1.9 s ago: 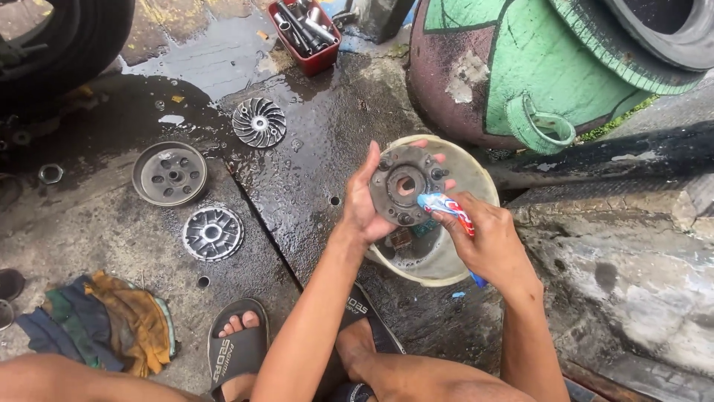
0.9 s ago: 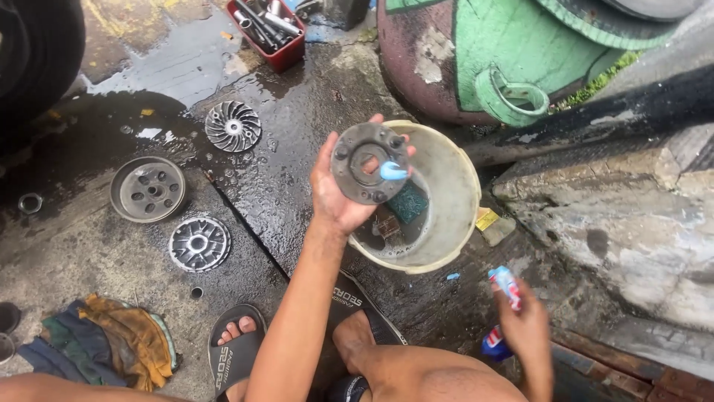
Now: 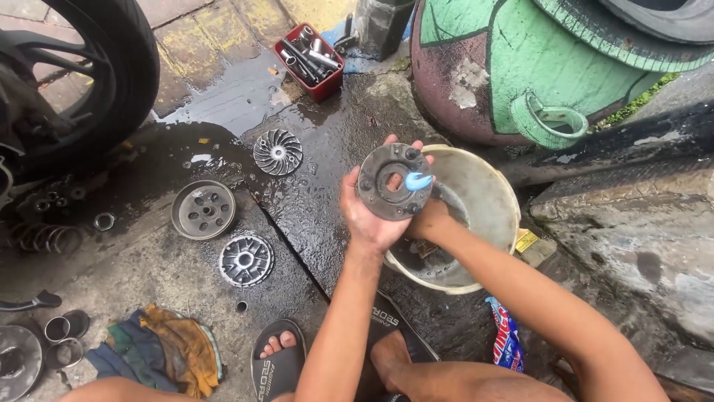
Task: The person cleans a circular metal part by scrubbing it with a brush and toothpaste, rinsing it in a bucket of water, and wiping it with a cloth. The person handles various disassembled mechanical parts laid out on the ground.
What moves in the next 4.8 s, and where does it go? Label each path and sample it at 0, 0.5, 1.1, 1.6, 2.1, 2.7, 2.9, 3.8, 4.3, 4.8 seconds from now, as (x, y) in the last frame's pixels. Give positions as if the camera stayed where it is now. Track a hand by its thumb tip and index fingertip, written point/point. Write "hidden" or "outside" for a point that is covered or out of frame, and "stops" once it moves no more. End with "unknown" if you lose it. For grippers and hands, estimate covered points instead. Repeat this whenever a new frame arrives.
round metal clutch plate with three studs: (394, 181) (396, 177) (397, 178) (394, 177) (399, 181) (410, 181) (415, 183) (413, 179) (415, 184) (418, 194)
wooden-handled paintbrush: (424, 247) (502, 210) (489, 210) (532, 186) (552, 176) (497, 195) (485, 199) (459, 203) (473, 214) (477, 197)
left hand: (355, 165)/(389, 136) (358, 166)/(394, 132) (357, 162)/(393, 132) (357, 162)/(391, 133) (362, 162)/(397, 134) (379, 156)/(418, 138) (386, 154)/(425, 139) (382, 150)/(428, 135) (390, 145)/(430, 156) (397, 152)/(439, 153)
right hand: (431, 215)/(439, 214) (495, 219)/(490, 208) (500, 204)/(487, 172) (514, 206)/(524, 160) (531, 185)/(511, 164) (458, 202)/(464, 185) (447, 200)/(449, 188) (425, 209)/(423, 199) (429, 210)/(426, 206) (434, 199)/(433, 195)

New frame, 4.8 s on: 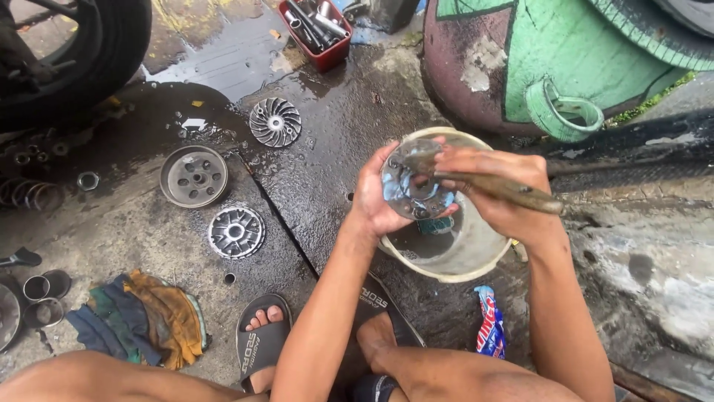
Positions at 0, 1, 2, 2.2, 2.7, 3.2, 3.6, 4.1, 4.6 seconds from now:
round metal clutch plate with three studs: (418, 179) (417, 174) (418, 178) (423, 174) (414, 179) (423, 173) (432, 171) (430, 168) (441, 169)
wooden-handled paintbrush: (485, 184) (491, 203) (488, 165) (494, 167) (477, 208) (519, 228) (496, 220) (501, 221) (511, 205)
left hand: (398, 134)/(442, 136) (397, 129)/(439, 143) (400, 131)/(433, 138) (402, 135)/(430, 137) (408, 135)/(439, 140) (401, 140)/(437, 131) (413, 138)/(445, 129) (413, 139)/(435, 124) (424, 145)/(446, 124)
right hand: (437, 185)/(436, 181) (440, 204)/(434, 198) (438, 154)/(448, 140) (455, 154)/(463, 137) (450, 194)/(448, 187) (471, 218)/(475, 211) (450, 214)/(447, 210) (458, 207)/(461, 201) (468, 194)/(478, 179)

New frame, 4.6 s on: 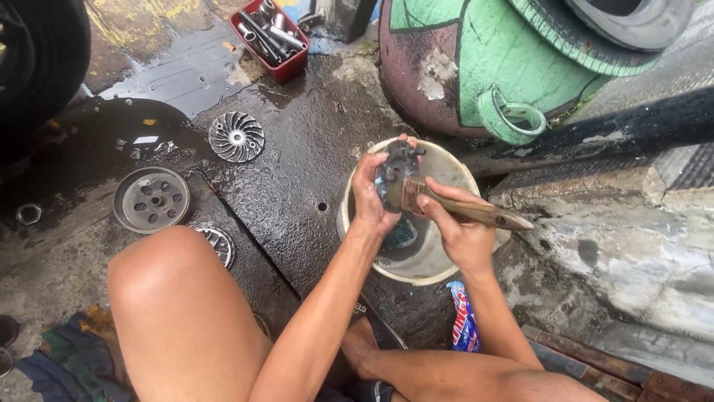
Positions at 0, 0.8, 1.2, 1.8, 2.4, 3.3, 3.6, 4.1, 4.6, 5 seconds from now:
round metal clutch plate with three studs: (396, 176) (402, 189) stops
wooden-handled paintbrush: (460, 208) (451, 214) (454, 223) (449, 210) (462, 224) (462, 216) (476, 223) (468, 218) (477, 224) (468, 216)
left hand: (377, 154)/(398, 132) (389, 151)/(419, 146) (389, 151)/(418, 151) (383, 151)/(411, 146) (380, 142)/(420, 142) (387, 149)/(422, 138) (387, 156)/(431, 140) stops
right hand: (421, 199)/(429, 185) (418, 204)/(415, 213) (432, 202)/(419, 212) (432, 197)/(420, 204) (430, 219)/(426, 228) (442, 200)/(426, 207) (449, 215)/(441, 222) (427, 216)/(426, 216) (444, 196)/(436, 205) (444, 212)/(427, 220)

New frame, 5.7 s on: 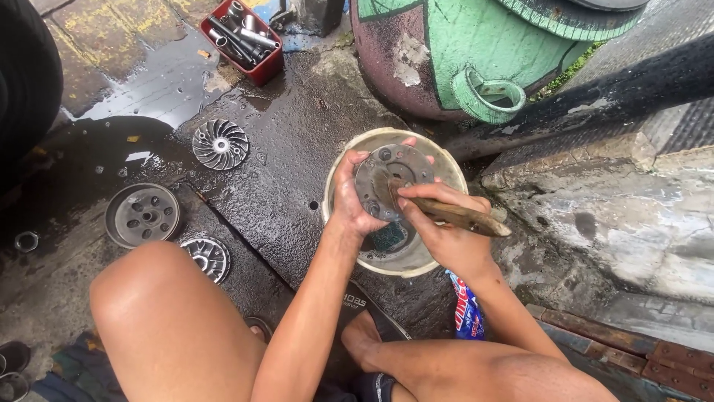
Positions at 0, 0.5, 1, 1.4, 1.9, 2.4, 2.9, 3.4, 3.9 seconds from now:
wooden-handled paintbrush: (442, 210) (463, 202) (455, 211) (443, 247) (393, 237) (393, 236) (395, 237) (432, 225) (445, 210)
left hand: (364, 154)/(406, 145) (373, 161)/(422, 141) (363, 155)/(407, 136) (350, 155)/(396, 126) (350, 165)/(401, 132) (355, 163)/(401, 137) (352, 157)/(397, 134) stops
right hand: (405, 202)/(404, 202) (419, 205)/(415, 192) (431, 221)/(421, 214) (424, 233)/(400, 213) (415, 233)/(375, 193) (429, 222)/(383, 194) (434, 224)/(382, 195) (434, 224)/(418, 210) (412, 205)/(403, 195)

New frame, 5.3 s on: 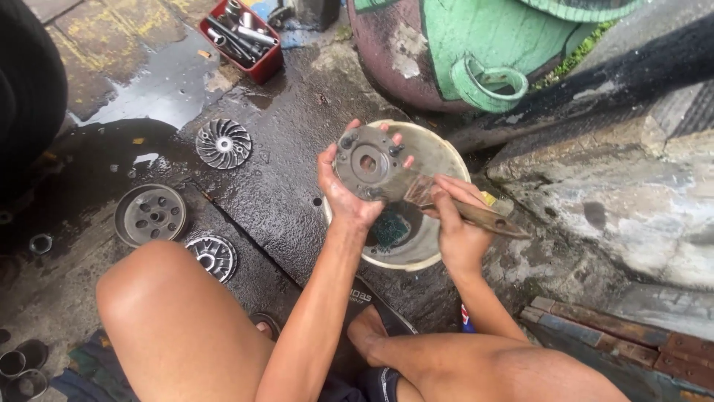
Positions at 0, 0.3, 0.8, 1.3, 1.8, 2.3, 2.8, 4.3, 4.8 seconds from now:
round metal clutch plate with three studs: (367, 163) (373, 162) (363, 158) (375, 157) (393, 164) (390, 172) (389, 169) (371, 161) (372, 161)
wooden-handled paintbrush: (460, 209) (463, 198) (441, 240) (437, 243) (471, 194) (441, 204) (438, 209) (455, 217) (441, 202)
left hand: (341, 147)/(366, 118) (341, 146)/(369, 115) (337, 154)/(361, 109) (351, 163)/(370, 102) (369, 165)/(406, 113) (373, 164)/(408, 126) (360, 129)/(396, 119) (338, 140)/(374, 111) (334, 135)/(370, 111)
right hand: (427, 196)/(431, 186) (442, 185)/(447, 175) (413, 229)/(399, 224) (413, 230)/(403, 231) (446, 192)/(437, 198) (434, 205)/(416, 210) (413, 202)/(407, 209) (421, 210)/(413, 216) (416, 199)/(409, 207)

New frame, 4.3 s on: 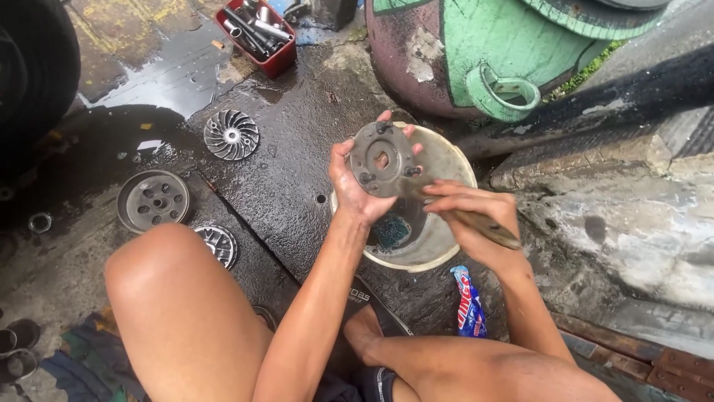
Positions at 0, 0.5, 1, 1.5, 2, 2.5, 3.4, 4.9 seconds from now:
wooden-handled paintbrush: (465, 216) (452, 200) (449, 202) (462, 194) (471, 201) (472, 214) (434, 256) (460, 223)
left hand: (351, 137)/(387, 111) (348, 132)/(382, 110) (343, 137)/(377, 105) (353, 159)/(381, 103) (352, 148)/(382, 107) (360, 150)/(393, 111) (357, 144)/(396, 118) (351, 157)/(378, 112)
right hand: (431, 208)/(424, 213) (428, 196)/(421, 204) (427, 196)/(419, 202) (427, 191)/(431, 182) (433, 192)/(435, 186) (434, 189)/(436, 190) (413, 220)/(399, 211) (427, 201)/(432, 180)

